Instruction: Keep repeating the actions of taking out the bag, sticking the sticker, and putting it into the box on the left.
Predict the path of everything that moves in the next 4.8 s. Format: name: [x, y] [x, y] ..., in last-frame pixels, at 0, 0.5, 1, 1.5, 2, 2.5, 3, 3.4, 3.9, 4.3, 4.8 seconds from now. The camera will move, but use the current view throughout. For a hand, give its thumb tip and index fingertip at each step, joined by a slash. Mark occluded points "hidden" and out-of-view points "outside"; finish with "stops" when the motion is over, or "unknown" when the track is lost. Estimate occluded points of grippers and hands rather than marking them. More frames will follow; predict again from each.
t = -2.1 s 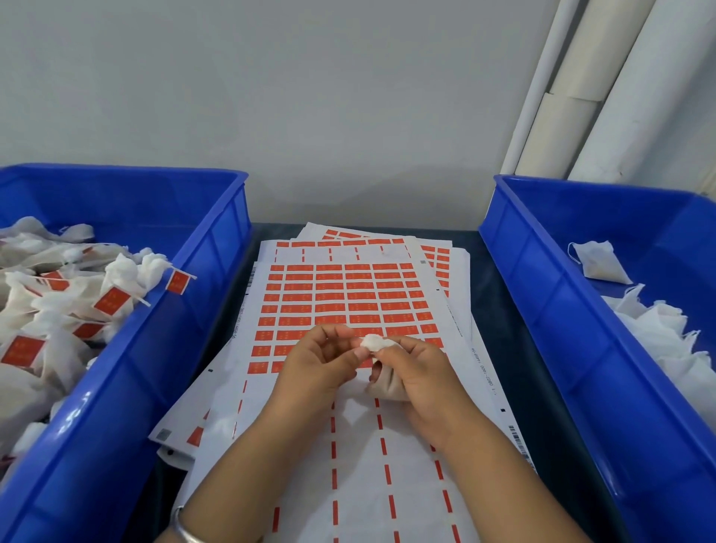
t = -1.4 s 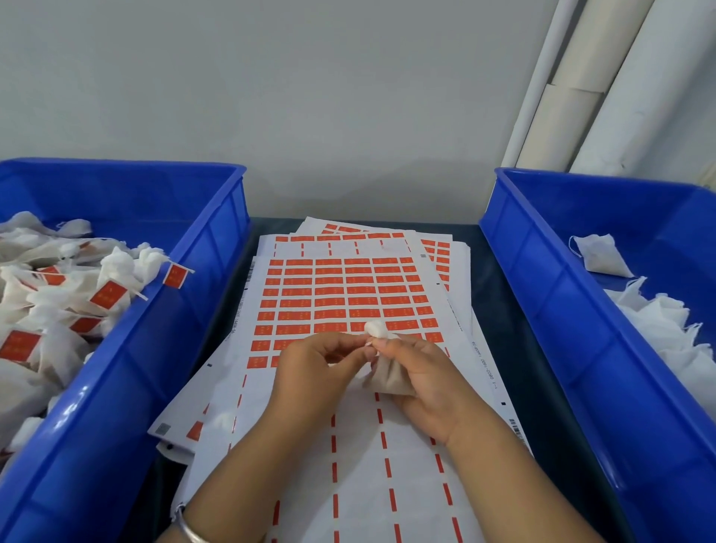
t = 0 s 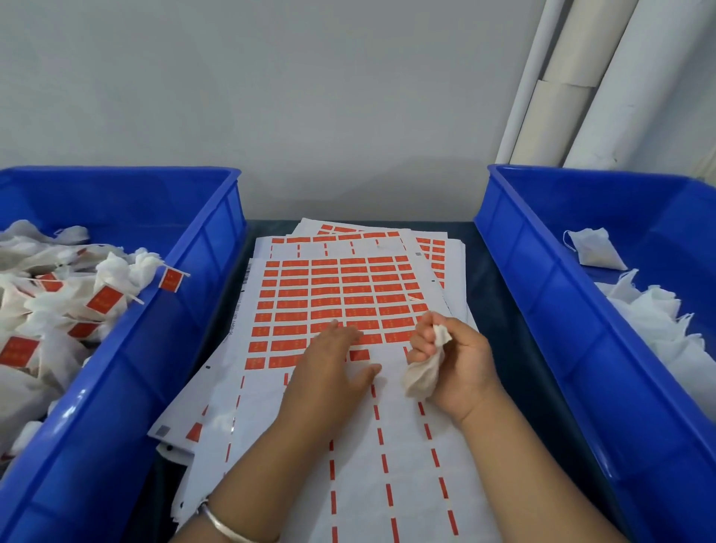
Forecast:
white drawstring tea bag: [425, 369] [415, 372] [402, 381] [401, 390] [394, 388] [351, 407] [354, 420] [355, 420] [354, 421] [356, 428] [347, 425]
red sticker label: [358, 355] [358, 355] hidden hidden hidden [329, 315] [375, 341] [378, 343] [392, 352] [398, 354] [377, 349]
left hand: [381, 359]/[360, 323] [378, 361]/[353, 331] [374, 357]/[365, 344] [369, 349]/[364, 355] [360, 342]/[356, 356] [317, 305]/[326, 312] [358, 325]/[374, 334] [360, 331]/[376, 336] [376, 336]/[390, 340] [404, 356]/[403, 349] [381, 336]/[375, 330]
right hand: [425, 315]/[419, 320] [414, 314]/[402, 318] [404, 320]/[389, 322] [398, 324]/[387, 328] [400, 325]/[390, 314] [366, 347]/[347, 349] [378, 335]/[382, 337] [388, 327]/[383, 330] [395, 327]/[388, 320] [397, 330]/[385, 324] [371, 342]/[379, 322]

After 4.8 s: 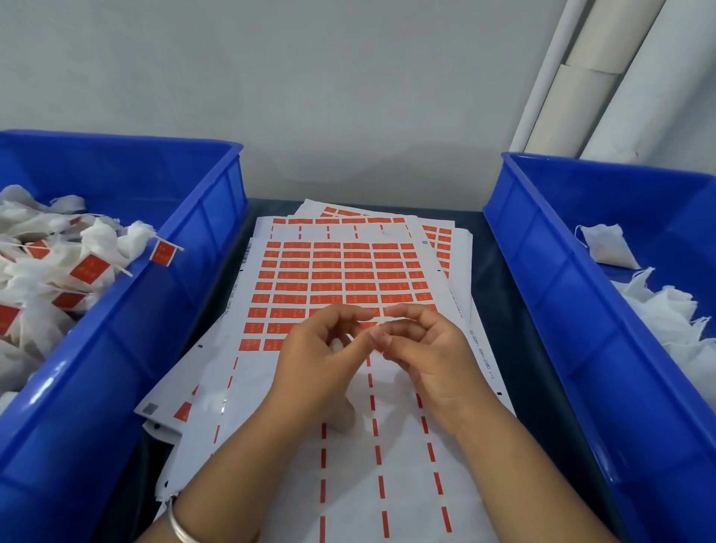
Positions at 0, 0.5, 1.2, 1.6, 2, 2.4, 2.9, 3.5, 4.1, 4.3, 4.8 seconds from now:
white drawstring tea bag: [341, 412] [341, 410] [343, 340] [87, 257] outside hidden hidden hidden hidden hidden hidden
white drawstring tea bag: hidden hidden hidden hidden hidden hidden outside [713, 398] [633, 275] [434, 287] [371, 321]
red sticker label: [376, 336] [376, 340] [236, 341] [106, 341] outside hidden hidden hidden hidden hidden hidden
left hand: [381, 322]/[374, 316] [367, 317]/[376, 324] [340, 309]/[342, 319] outside outside outside [411, 452]/[412, 406] [417, 426]/[398, 365] [435, 361]/[435, 347] [468, 310]/[431, 290] [360, 327]/[369, 317]
right hand: [370, 328]/[380, 308] [373, 327]/[384, 309] [380, 320]/[376, 315] [369, 329]/[364, 339] [353, 351]/[347, 351] [336, 411]/[331, 388] outside/[694, 305] outside [629, 226]/[638, 236] [432, 256]/[430, 263] [382, 291]/[387, 295]

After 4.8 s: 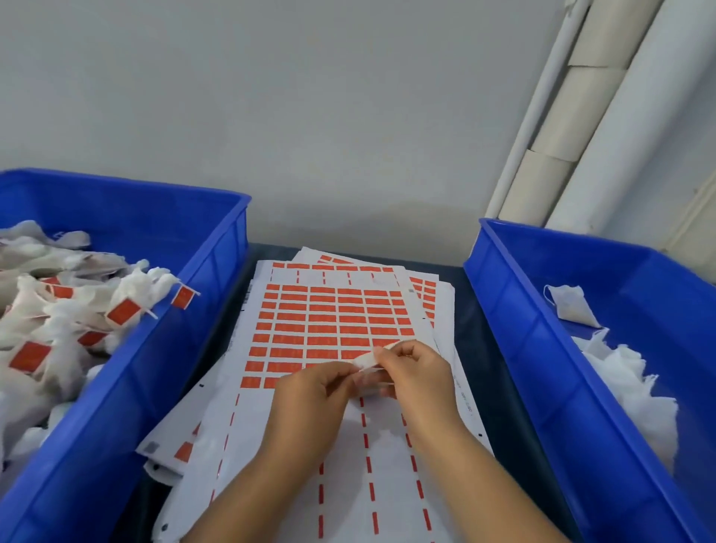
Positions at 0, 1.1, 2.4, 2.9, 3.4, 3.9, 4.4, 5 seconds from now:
white drawstring tea bag: [368, 369] [362, 435] [367, 412] [366, 402] [367, 402] [365, 405] [372, 399] [374, 406]
left hand: [357, 374]/[365, 365] [302, 341]/[308, 347] [357, 374]/[363, 380] [342, 371]/[351, 388] [344, 374]/[354, 387] [347, 376]/[357, 386] [364, 384]/[354, 357] [358, 380]/[368, 376]
right hand: [378, 341]/[382, 345] [326, 406]/[329, 414] [348, 413]/[345, 409] [348, 395]/[358, 387] [346, 395]/[347, 389] [347, 396]/[351, 389] [361, 371]/[357, 381] [361, 378]/[340, 370]

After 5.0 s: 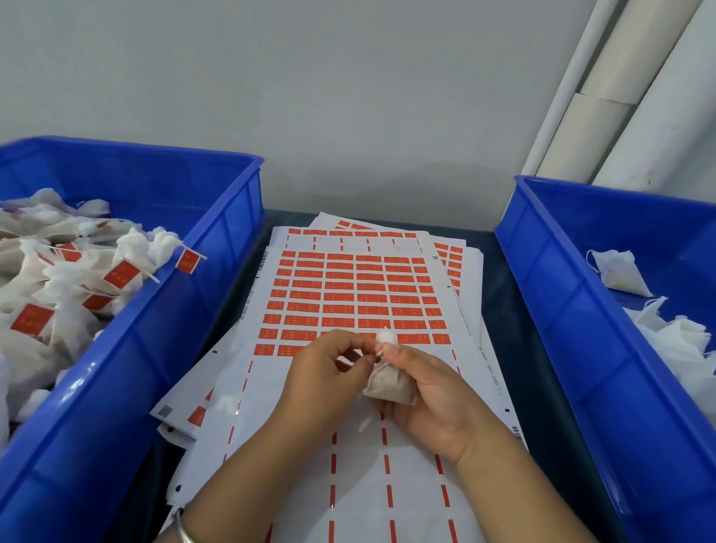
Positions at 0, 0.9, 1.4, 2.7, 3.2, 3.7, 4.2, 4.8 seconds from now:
white drawstring tea bag: [389, 376] [390, 375] [393, 373] [390, 418] [388, 418] [388, 419] [366, 422] [355, 419]
red sticker label: [329, 353] [329, 353] [329, 353] [329, 353] [329, 353] hidden hidden [301, 315]
left hand: [373, 349]/[384, 344] [345, 336]/[342, 344] [375, 347]/[376, 344] [349, 356]/[329, 320] [347, 358]/[329, 321] [339, 351]/[331, 337] [326, 342]/[326, 341] [289, 304]/[294, 314]
right hand: [376, 346]/[354, 338] [372, 343]/[370, 335] [377, 342]/[373, 333] [379, 356]/[363, 355] [377, 354]/[362, 356] [377, 355]/[362, 355] [379, 359]/[368, 350] [338, 378]/[345, 362]

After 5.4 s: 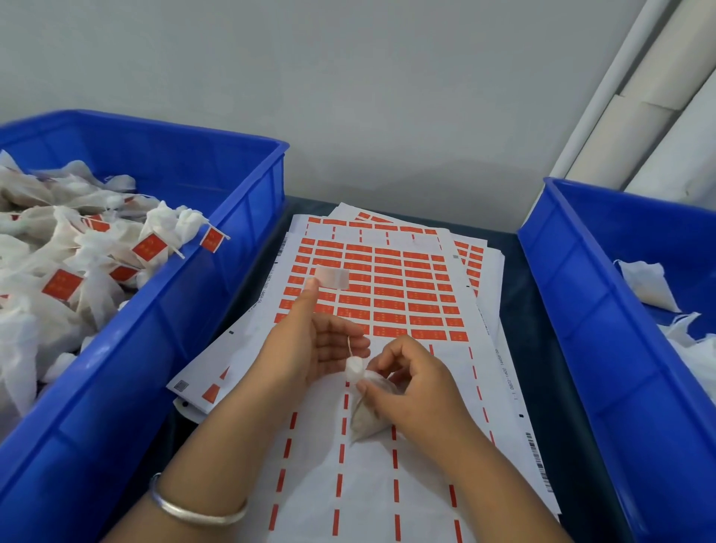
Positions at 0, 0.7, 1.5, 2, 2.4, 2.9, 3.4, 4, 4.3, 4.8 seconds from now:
red sticker label: [331, 278] [372, 303] [398, 342] [405, 344] [411, 348] [409, 352] [397, 351] [391, 347] [389, 347] [404, 342]
left hand: [318, 277]/[366, 329] [350, 296]/[390, 330] [378, 323]/[394, 325] [387, 333]/[410, 338] [407, 351]/[414, 343] [415, 363]/[411, 342] [393, 327]/[399, 332] [391, 335]/[394, 338] [386, 332]/[389, 338] [395, 348]/[397, 356]
right hand: [350, 376]/[371, 367] [400, 337]/[387, 336] [415, 331]/[408, 336] [423, 326]/[414, 327] [427, 325]/[412, 326] [423, 329]/[408, 322] [412, 330]/[405, 313] [381, 353]/[396, 309] [385, 342]/[399, 314] [406, 333]/[417, 313]

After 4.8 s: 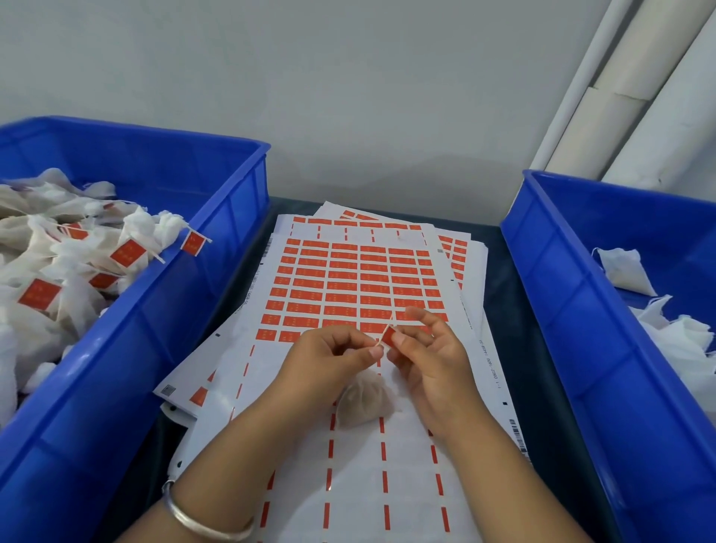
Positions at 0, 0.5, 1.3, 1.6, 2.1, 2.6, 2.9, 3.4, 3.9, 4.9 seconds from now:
white drawstring tea bag: [362, 399] [353, 356] outside hidden hidden hidden hidden hidden hidden hidden
white drawstring tea bag: hidden hidden hidden hidden hidden [705, 415] [702, 410] [603, 241] [369, 358] [369, 405]
red sticker label: [389, 336] [374, 311] outside hidden hidden hidden hidden hidden hidden hidden
left hand: [381, 342]/[383, 350] [355, 297]/[369, 306] outside [29, 275]/[35, 215] [399, 405]/[421, 385] [417, 387]/[437, 382] [410, 380]/[426, 376] [401, 363]/[412, 350] [403, 344]/[389, 303] [391, 338]/[387, 351]
right hand: [391, 327]/[402, 307] [383, 333]/[379, 317] [381, 345]/[368, 339] [362, 358]/[348, 355] [657, 351]/[636, 349] outside outside [637, 203]/[633, 216] [361, 327]/[354, 332] [406, 327]/[407, 341]

